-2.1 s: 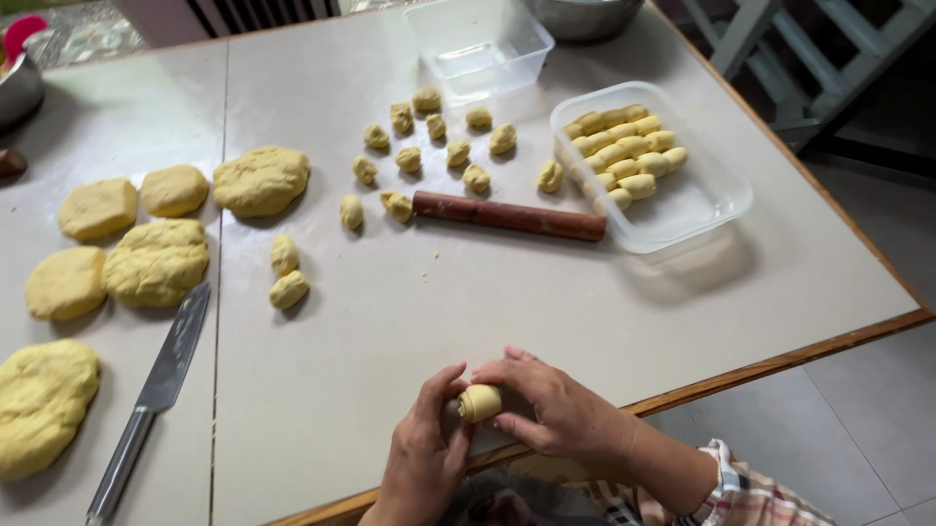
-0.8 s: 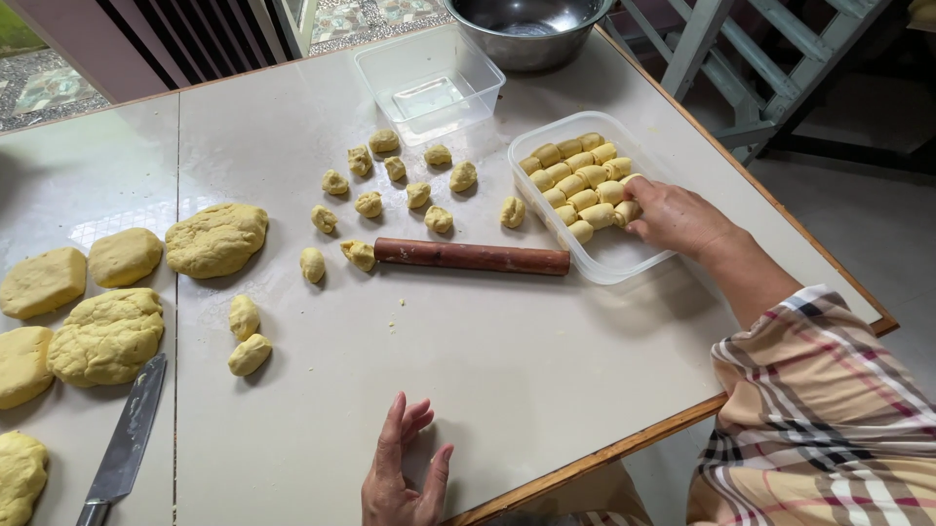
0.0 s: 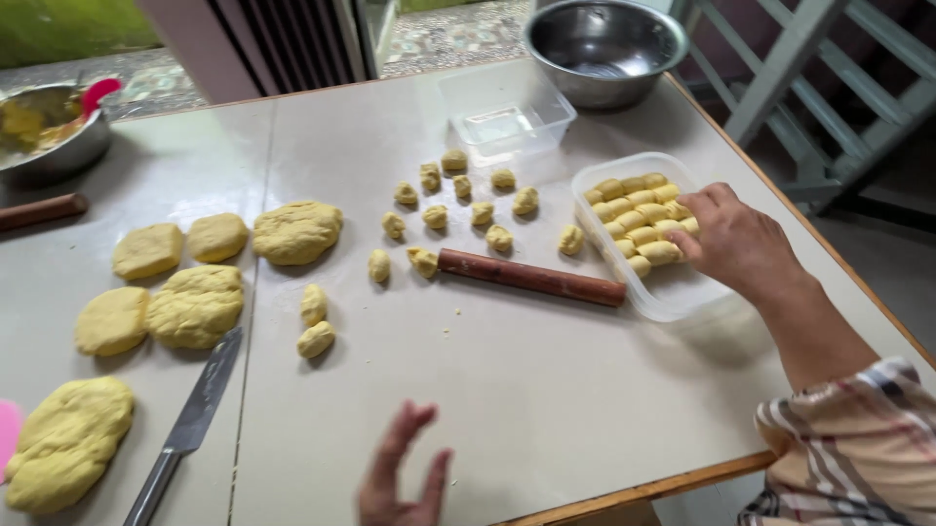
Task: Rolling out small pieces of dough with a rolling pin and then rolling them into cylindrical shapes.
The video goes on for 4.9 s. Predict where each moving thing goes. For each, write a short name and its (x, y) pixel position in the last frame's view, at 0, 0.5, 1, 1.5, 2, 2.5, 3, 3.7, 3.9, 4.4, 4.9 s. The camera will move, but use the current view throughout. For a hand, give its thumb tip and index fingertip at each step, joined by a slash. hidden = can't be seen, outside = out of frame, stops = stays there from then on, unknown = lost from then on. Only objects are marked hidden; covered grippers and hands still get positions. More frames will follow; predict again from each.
wooden rolling pin: (531, 278) (531, 278) (531, 278) (541, 285) (535, 325) (539, 412) (557, 387) (533, 399) (528, 392) (521, 371) (513, 362)
small piece of yellow dough: (316, 340) (316, 340) (316, 340) (333, 338) (385, 365) (458, 402) (468, 409) (458, 404) (462, 405) (461, 401) (458, 393)
left hand: (447, 450)/(406, 406) (200, 223)/(181, 208) (254, 252)/(259, 251) (345, 349)/(323, 330) (509, 450)/(473, 379) (484, 509)/(436, 378) (504, 425)/(456, 409) (468, 394)/(454, 353) (462, 376)/(447, 346) (448, 367)/(434, 320) (448, 345)/(427, 307)
right hand: (669, 238)/(681, 202) outside outside (543, 298)/(523, 262) (548, 347)/(538, 321) (528, 423)/(505, 387) (546, 413)/(527, 351) (492, 420)/(459, 382) (481, 406)/(458, 361) (472, 387)/(457, 334) (479, 377)/(464, 350)

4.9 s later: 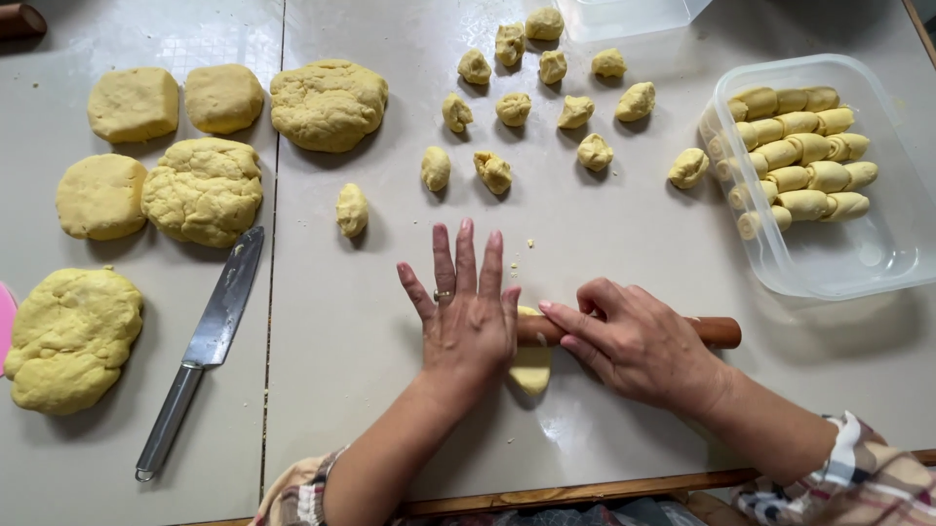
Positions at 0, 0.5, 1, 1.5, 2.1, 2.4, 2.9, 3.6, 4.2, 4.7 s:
wooden rolling pin: (611, 332) (607, 308) (608, 288) (607, 255) (646, 265) (650, 313) (622, 400) (613, 414) (633, 518) (634, 448)
small piece of yellow dough: (531, 352) (528, 347) (528, 337) (526, 329) (527, 331) (527, 337) (528, 336) (526, 336) (527, 366) (531, 373)
left hand: (518, 287)/(495, 235) (502, 253)/(482, 199) (516, 244)/(496, 193) (501, 247)/(483, 197) (556, 353)/(493, 271) (534, 372)/(477, 290) (530, 374)/(519, 313) (529, 336)/(503, 281) (549, 483)/(528, 409) (491, 518)/(464, 395)
right hand: (563, 341)/(543, 302) (561, 327)/(548, 297) (560, 311)/(549, 273) (553, 247)/(550, 210) (605, 211)/(616, 236) (591, 273)/(601, 285) (551, 395)/(548, 329) (527, 353)/(515, 298) (534, 500)/(541, 431) (623, 427)/(602, 375)

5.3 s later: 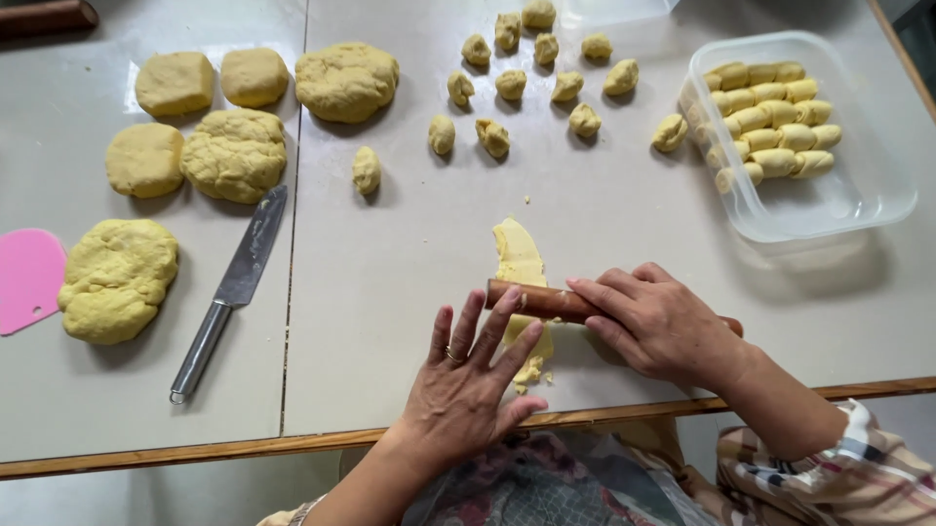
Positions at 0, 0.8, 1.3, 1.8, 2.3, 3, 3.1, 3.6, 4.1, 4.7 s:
wooden rolling pin: (614, 311) (607, 294) (625, 344) (618, 339) (632, 286) (629, 291) (637, 292) (647, 292) (618, 287) (599, 255)
left hand: (551, 406)/(540, 323) (540, 344)/(517, 278) (547, 334)/(573, 302) (540, 411)/(563, 348) (553, 433)/(548, 332) (529, 357)/(527, 312) (556, 413)/(536, 316) (560, 401)/(548, 316) (524, 332)/(503, 261) (518, 254)/(490, 217)
right hand: (587, 324)/(568, 280) (585, 293)/(563, 263) (572, 317)/(610, 349) (596, 309)/(576, 332) (610, 284)/(590, 271) (599, 293)/(590, 263) (607, 294)/(598, 266) (619, 292)/(607, 265) (569, 303)/(561, 262) (560, 255)/(550, 216)

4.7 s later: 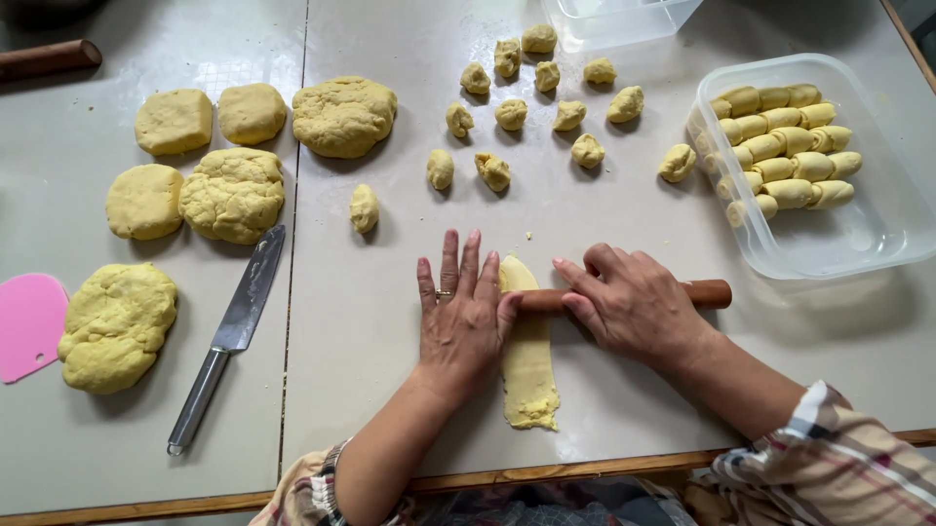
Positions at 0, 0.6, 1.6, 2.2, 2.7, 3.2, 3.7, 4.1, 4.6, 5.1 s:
wooden rolling pin: (607, 298) (600, 275) (647, 245) (645, 294) (666, 329) (655, 342) (655, 326) (651, 330) (660, 270) (599, 276)
left hand: (523, 296)/(493, 254) (509, 253)/(475, 206) (528, 314)/(490, 251) (543, 327)/(509, 225) (569, 367)/(568, 320) (539, 387)/(569, 341) (560, 361)/(557, 315) (555, 343)/(570, 328) (559, 382)/(519, 300) (508, 326)/(459, 259)
right hand: (566, 300)/(555, 257) (552, 279)/(544, 249) (591, 217)/(598, 212) (591, 250)/(611, 288) (606, 277)/(658, 333) (586, 299)/(643, 342) (588, 283)/(631, 332) (580, 283)/(629, 334) (619, 217)/(635, 256) (536, 271)/(556, 251)

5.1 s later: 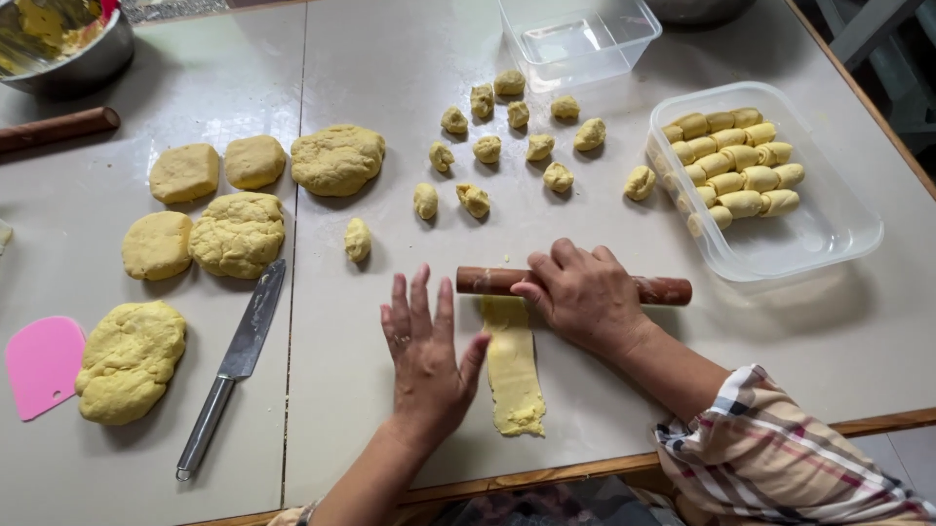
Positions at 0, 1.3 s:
left hand: (491, 336)/(444, 278) (487, 279)/(462, 251)
right hand: (515, 285)/(534, 266) (501, 286)/(489, 250)

